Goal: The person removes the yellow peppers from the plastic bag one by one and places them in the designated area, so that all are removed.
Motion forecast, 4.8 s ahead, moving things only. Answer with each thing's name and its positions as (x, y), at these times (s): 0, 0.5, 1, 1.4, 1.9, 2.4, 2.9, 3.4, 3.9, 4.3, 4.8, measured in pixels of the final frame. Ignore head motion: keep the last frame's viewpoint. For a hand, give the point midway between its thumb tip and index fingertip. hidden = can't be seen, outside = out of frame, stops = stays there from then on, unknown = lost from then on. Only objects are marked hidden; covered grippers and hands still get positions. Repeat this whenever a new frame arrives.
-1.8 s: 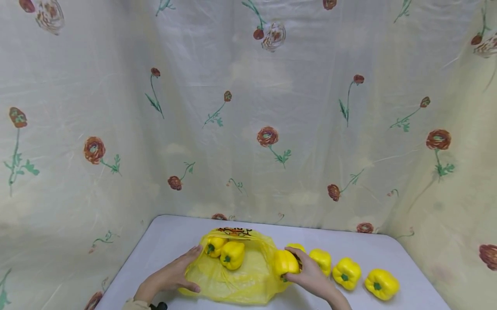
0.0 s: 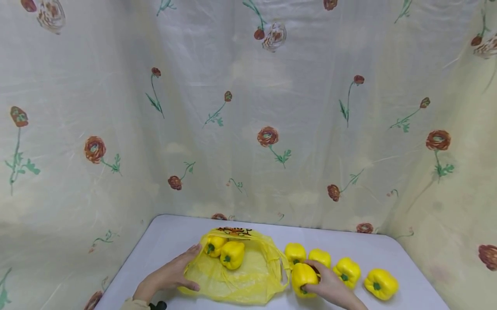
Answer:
yellow bell pepper: (304, 280) (304, 289) stops
right hand: (303, 266) (302, 275) (304, 276) (305, 278) (304, 278) (304, 278) (305, 277) (306, 277) (305, 276) (304, 271) (303, 262)

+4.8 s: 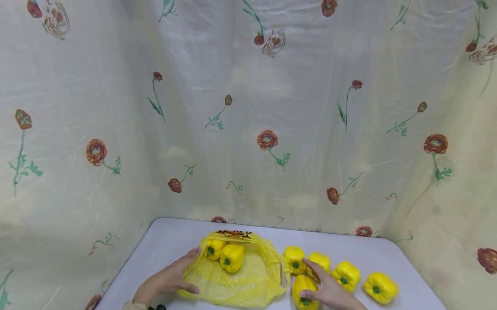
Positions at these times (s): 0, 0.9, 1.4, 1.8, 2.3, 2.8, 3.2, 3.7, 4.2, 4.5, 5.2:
right hand: (302, 265) (304, 259) (297, 258) (287, 254) (273, 255) (260, 248) (255, 240) (250, 239) (246, 246) stops

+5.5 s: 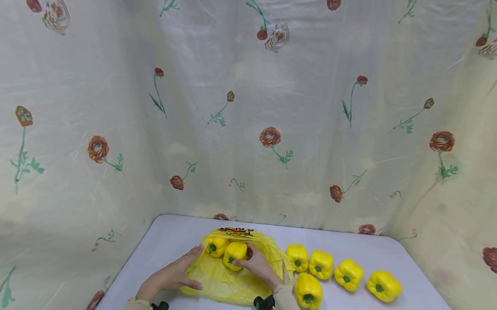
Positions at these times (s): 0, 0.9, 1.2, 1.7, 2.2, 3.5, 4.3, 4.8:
yellow bell pepper: (235, 255) (234, 255) (233, 255) (233, 256) (236, 259) (288, 250) (333, 257) (342, 262)
right hand: (246, 245) (244, 245) (242, 245) (241, 247) (244, 250) (293, 241) (334, 247) (343, 251)

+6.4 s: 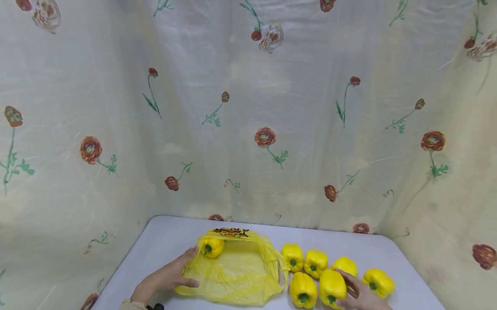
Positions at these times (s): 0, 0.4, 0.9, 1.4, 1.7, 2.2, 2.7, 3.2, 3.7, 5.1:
right hand: (334, 275) (332, 277) (330, 279) (330, 279) (331, 273) (327, 260) (322, 252) (308, 241) (283, 235) (241, 244)

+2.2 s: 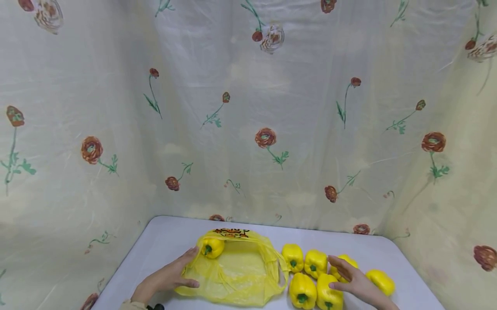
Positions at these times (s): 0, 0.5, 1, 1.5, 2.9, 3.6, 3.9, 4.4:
right hand: (328, 261) (323, 253) (309, 242) (284, 236) (241, 244) (229, 238) (227, 233) (223, 235)

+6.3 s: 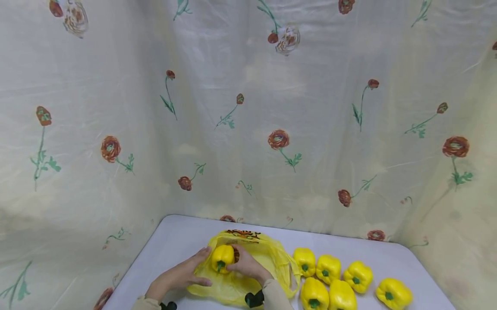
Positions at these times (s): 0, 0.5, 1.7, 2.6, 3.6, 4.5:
yellow bell pepper: (223, 257) (222, 258) (223, 261) (235, 262) (247, 258) (271, 267)
right hand: (234, 249) (232, 251) (232, 253) (242, 252) (254, 249) (277, 257)

